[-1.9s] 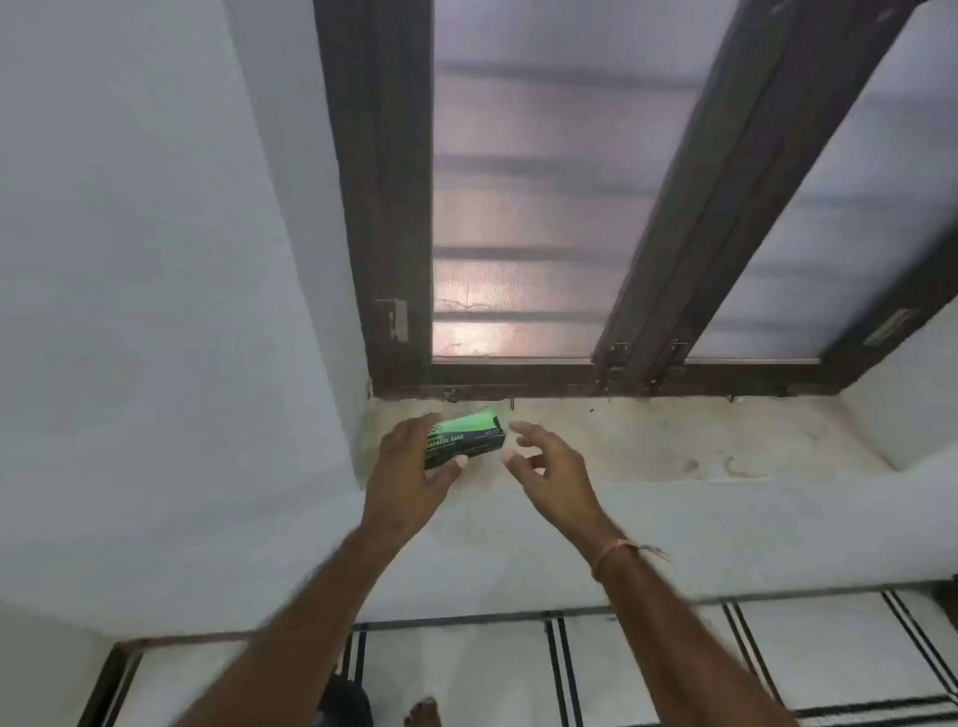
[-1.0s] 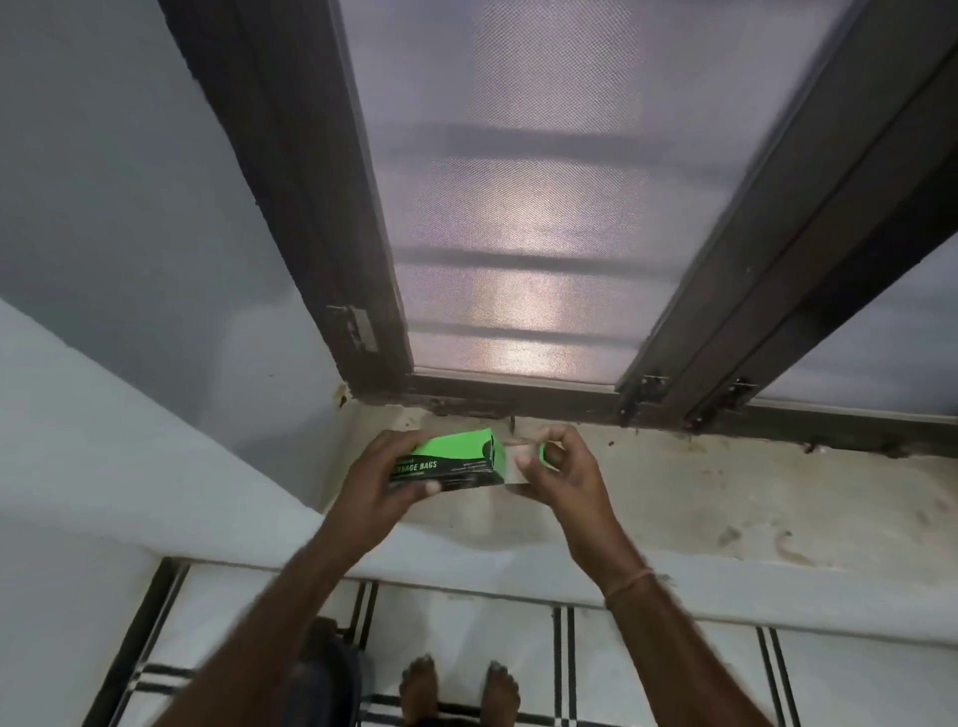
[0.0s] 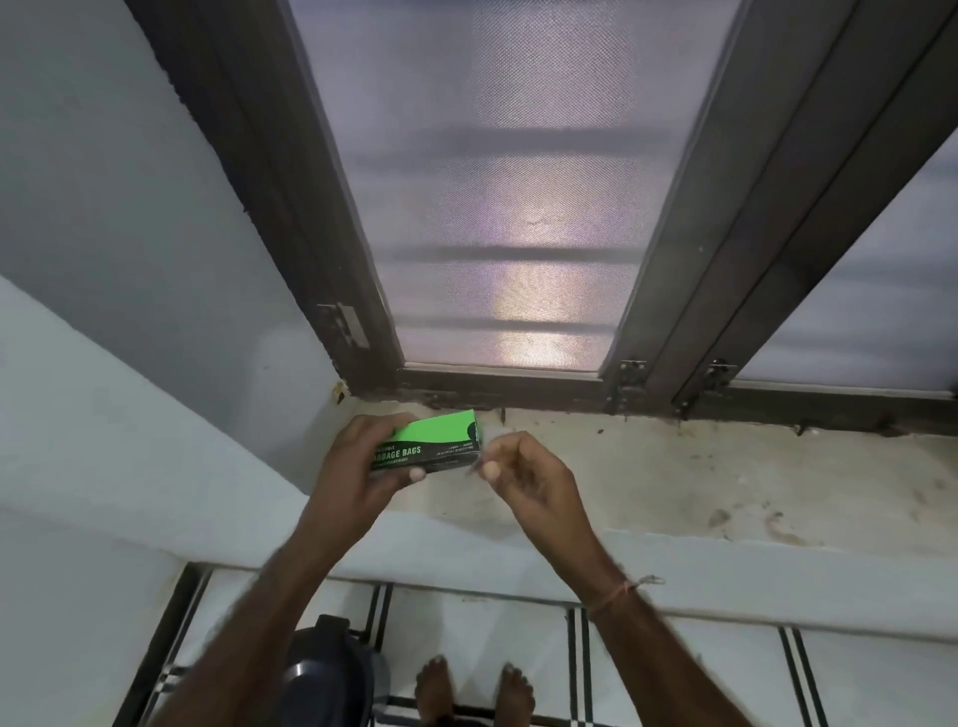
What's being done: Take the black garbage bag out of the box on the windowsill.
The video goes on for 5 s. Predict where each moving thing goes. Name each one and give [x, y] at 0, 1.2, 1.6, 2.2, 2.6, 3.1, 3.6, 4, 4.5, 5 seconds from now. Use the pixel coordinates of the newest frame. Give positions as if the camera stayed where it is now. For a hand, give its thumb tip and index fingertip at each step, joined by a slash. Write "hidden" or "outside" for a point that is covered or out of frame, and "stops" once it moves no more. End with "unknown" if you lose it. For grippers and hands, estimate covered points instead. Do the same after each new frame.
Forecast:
roll of black garbage bags: hidden [495, 456] [540, 440] [476, 497] [458, 520] [443, 527] [407, 558] [354, 593] [333, 626] [297, 624]
black garbage bag: hidden hidden hidden hidden [507, 506] [499, 517] [464, 541] [418, 570] [397, 609] [369, 612]
left hand: [423, 470]/[416, 421] [422, 467]/[426, 412] [454, 469]/[424, 416] [466, 451]/[489, 450] [463, 461]/[491, 463] [451, 481]/[476, 474] [409, 494]/[447, 491] [349, 527]/[399, 526] [316, 561]/[387, 559] [284, 567]/[356, 561]
right hand: [485, 464]/[486, 458] [525, 457]/[516, 454] [561, 448]/[553, 449] [491, 445]/[495, 477] [522, 433]/[494, 443] [514, 454]/[486, 470] [469, 475]/[448, 485] [428, 513]/[405, 524] [404, 555]/[375, 560] [387, 557]/[361, 555]

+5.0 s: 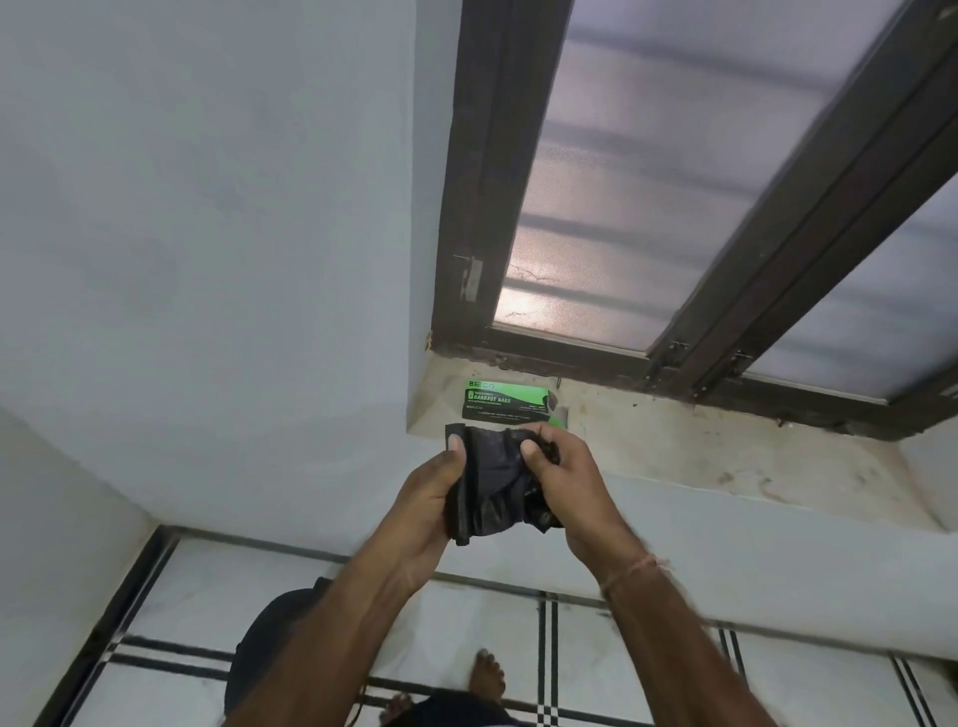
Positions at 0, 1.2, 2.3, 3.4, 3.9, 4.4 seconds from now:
green and black garbage bag box: [506, 403] [506, 403] [506, 403] [520, 401] [507, 400] [527, 399]
roll of black garbage bags: [457, 484] [487, 482] [545, 442] [605, 400] [589, 412] [586, 392]
black garbage bag: [515, 480] [532, 485] [591, 433] [648, 450] [643, 461] [628, 424]
left hand: [460, 433]/[499, 445] [491, 436]/[518, 450] [519, 391]/[541, 412] [531, 403]/[507, 372] [505, 415]/[508, 378] [536, 416]/[525, 378]
right hand: [528, 441]/[506, 439] [515, 439]/[511, 474] [595, 380]/[585, 394] [636, 401]/[623, 402] [621, 410]/[608, 416] [606, 389]/[598, 383]

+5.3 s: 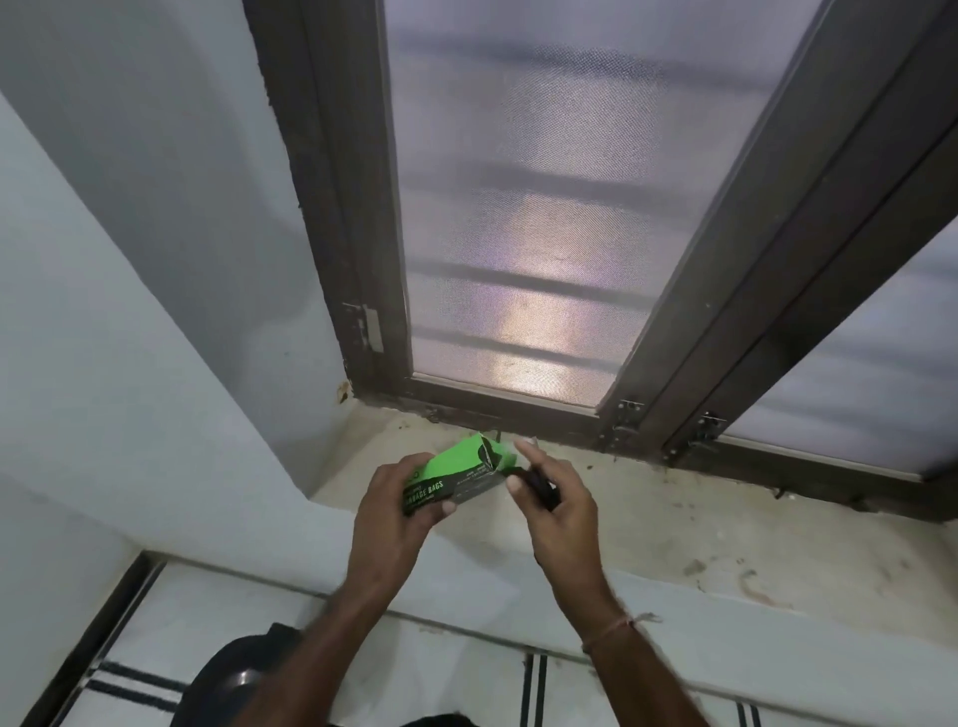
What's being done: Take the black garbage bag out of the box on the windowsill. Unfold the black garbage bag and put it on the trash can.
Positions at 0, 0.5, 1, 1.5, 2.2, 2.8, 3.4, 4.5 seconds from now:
green and black garbage bag box: [451, 474] [446, 472] [450, 475] [448, 474] [425, 475] stops
black garbage bag: [540, 489] [550, 516] [548, 521] [541, 491] [509, 497] [368, 625] outside outside
left hand: [453, 503]/[435, 458] [441, 500]/[425, 451] [447, 507]/[433, 457] [447, 503]/[435, 454] [417, 495]/[405, 438] [340, 567]/[355, 567] outside outside
right hand: [510, 479]/[518, 442] [577, 460]/[536, 460] [538, 466]/[530, 452] [505, 475]/[507, 451] [481, 486]/[486, 466] [373, 560]/[360, 570] outside outside

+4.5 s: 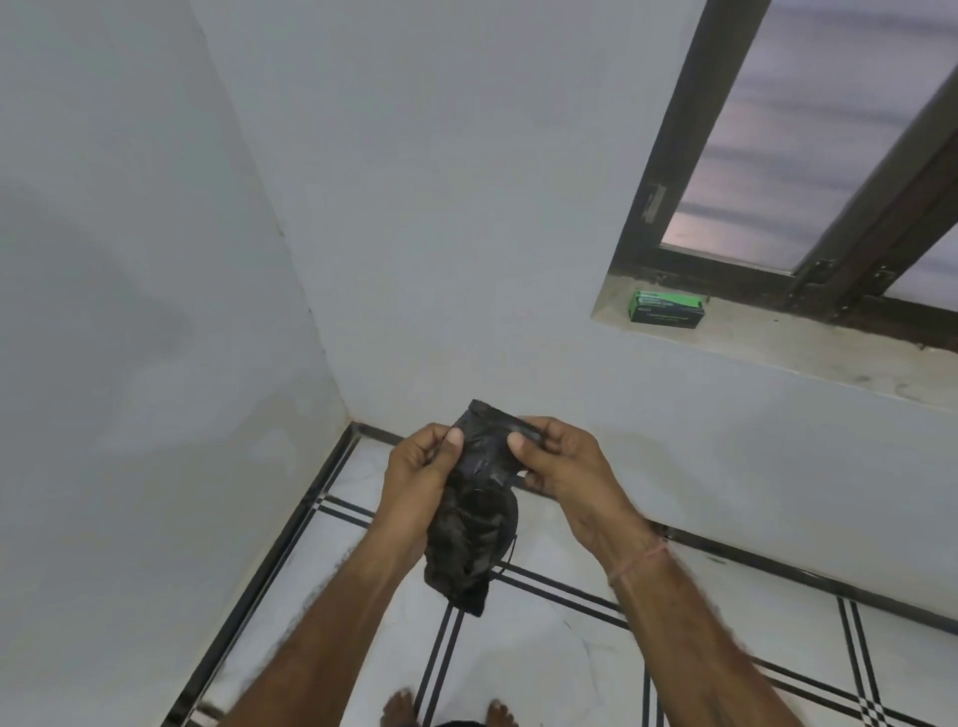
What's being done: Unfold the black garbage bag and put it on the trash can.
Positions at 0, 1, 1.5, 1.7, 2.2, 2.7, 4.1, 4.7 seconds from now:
black garbage bag: [472, 507] [403, 483] [416, 429] [438, 449] [501, 446] [499, 440] [481, 431] [477, 478]
left hand: [464, 432]/[478, 448] [418, 423]/[414, 420] [353, 397]/[366, 403] [366, 399]/[380, 408] [488, 391]/[491, 411] [512, 390]/[496, 407] [390, 411]/[400, 402] [421, 424]/[427, 411]
right hand: [509, 440]/[508, 429] [428, 418]/[416, 426] [475, 403]/[459, 411] [514, 409]/[494, 411] [522, 350]/[509, 372] [494, 385]/[505, 407] [569, 392]/[551, 396] [536, 398]/[515, 425]

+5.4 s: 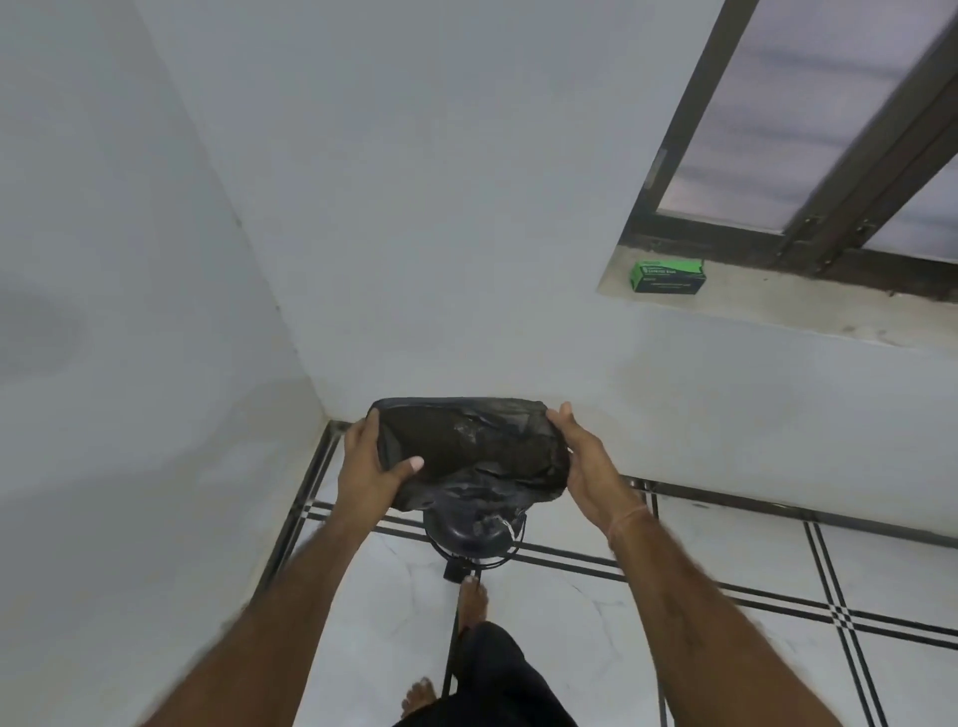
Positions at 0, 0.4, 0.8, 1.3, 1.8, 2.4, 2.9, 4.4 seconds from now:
black garbage bag: [470, 451] [446, 447] [453, 441] [456, 477] [468, 485] [470, 497] [465, 498] [476, 485]
left hand: [421, 459]/[379, 410] [402, 449]/[360, 398] [419, 448]/[385, 400] [444, 481]/[409, 446] [460, 493]/[437, 461] [445, 499]/[430, 472] [432, 494]/[420, 477] [443, 465]/[452, 451]
right hand: [564, 405]/[522, 422] [522, 402]/[491, 421] [523, 403]/[495, 413] [510, 447]/[489, 462] [510, 468]/[489, 473] [514, 490]/[523, 488] [512, 498]/[517, 495] [516, 473]/[517, 463]

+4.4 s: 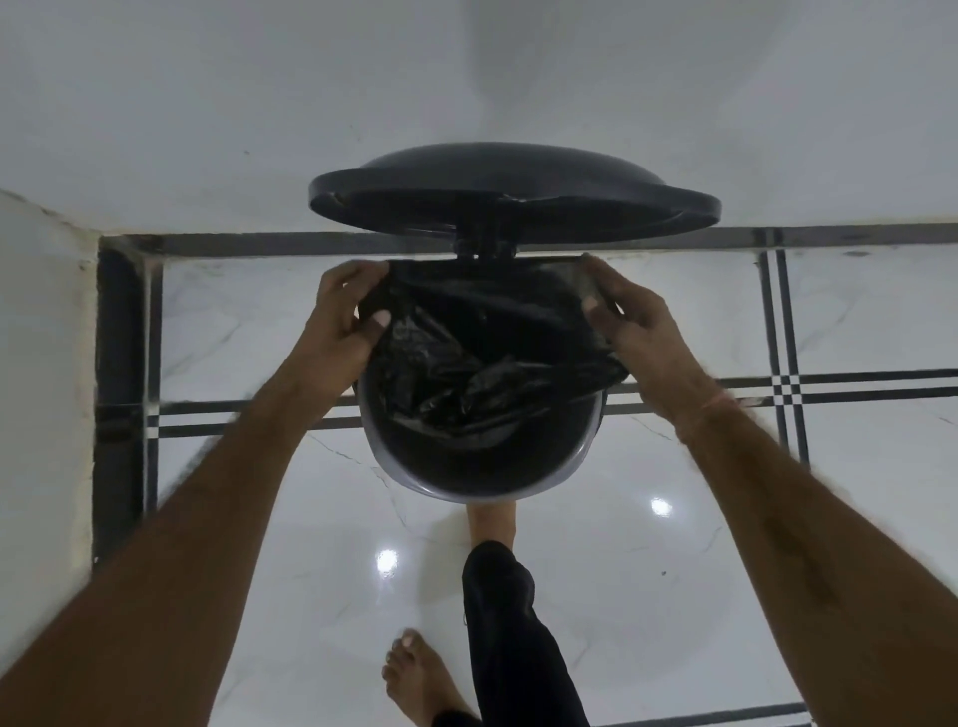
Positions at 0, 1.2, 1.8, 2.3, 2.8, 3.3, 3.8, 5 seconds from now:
black garbage bag: [482, 348] [479, 359] [477, 366] [476, 372] [477, 372] [473, 379] [474, 375] [474, 387]
left hand: [379, 314]/[393, 272] [344, 400]/[366, 394] [356, 430]/[360, 434] [408, 428]/[408, 451] [392, 473]/[394, 471] [395, 469]/[398, 470] [402, 473]/[403, 476] [403, 492]/[412, 479]
right hand: [584, 297]/[578, 265] [586, 428]/[603, 410] [596, 455]/[588, 459] [587, 457]/[580, 464] [572, 463]/[562, 463] [567, 473]/[563, 469] [570, 440]/[544, 448] unknown

